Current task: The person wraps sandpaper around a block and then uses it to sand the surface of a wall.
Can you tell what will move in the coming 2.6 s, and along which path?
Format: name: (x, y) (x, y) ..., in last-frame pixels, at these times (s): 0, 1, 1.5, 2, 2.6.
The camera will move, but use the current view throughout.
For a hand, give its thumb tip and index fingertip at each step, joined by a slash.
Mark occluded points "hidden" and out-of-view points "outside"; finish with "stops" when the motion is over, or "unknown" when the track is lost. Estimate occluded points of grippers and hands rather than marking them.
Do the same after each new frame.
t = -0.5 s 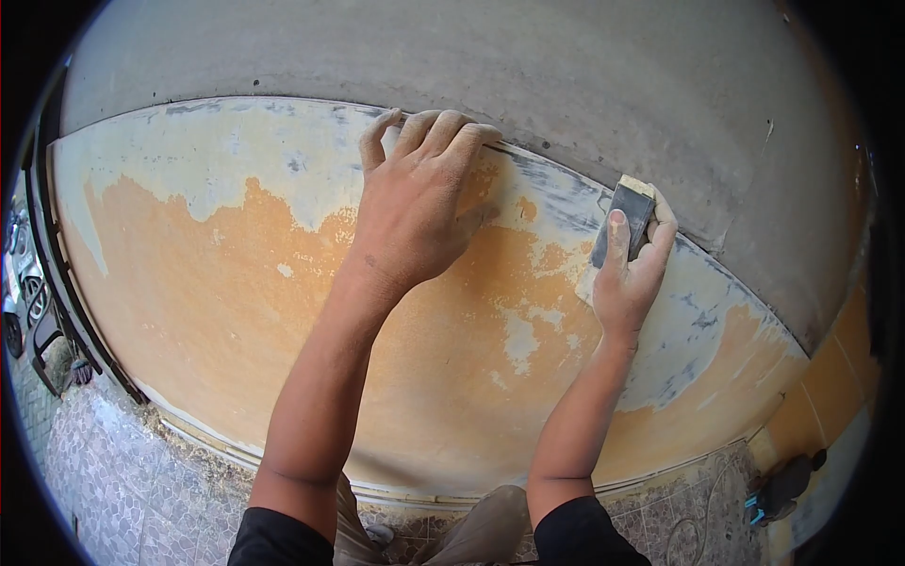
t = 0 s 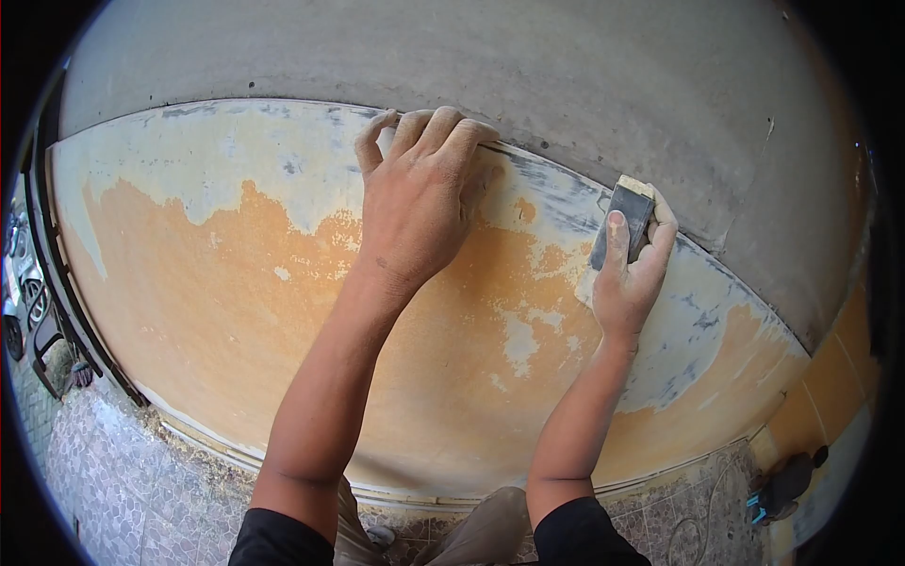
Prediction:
sanding block wrapped in dark sandpaper: (624, 225) (621, 226) (621, 235) (528, 308) (436, 245)
left hand: (486, 169)/(487, 137) (481, 204)/(491, 134) (467, 209)/(494, 137) (507, 310)/(515, 270) (455, 247)/(436, 231)
right hand: (619, 212)/(644, 190) (616, 213)/(643, 192) (626, 225)/(644, 202) (556, 289)/(538, 235) (559, 209)/(604, 166)

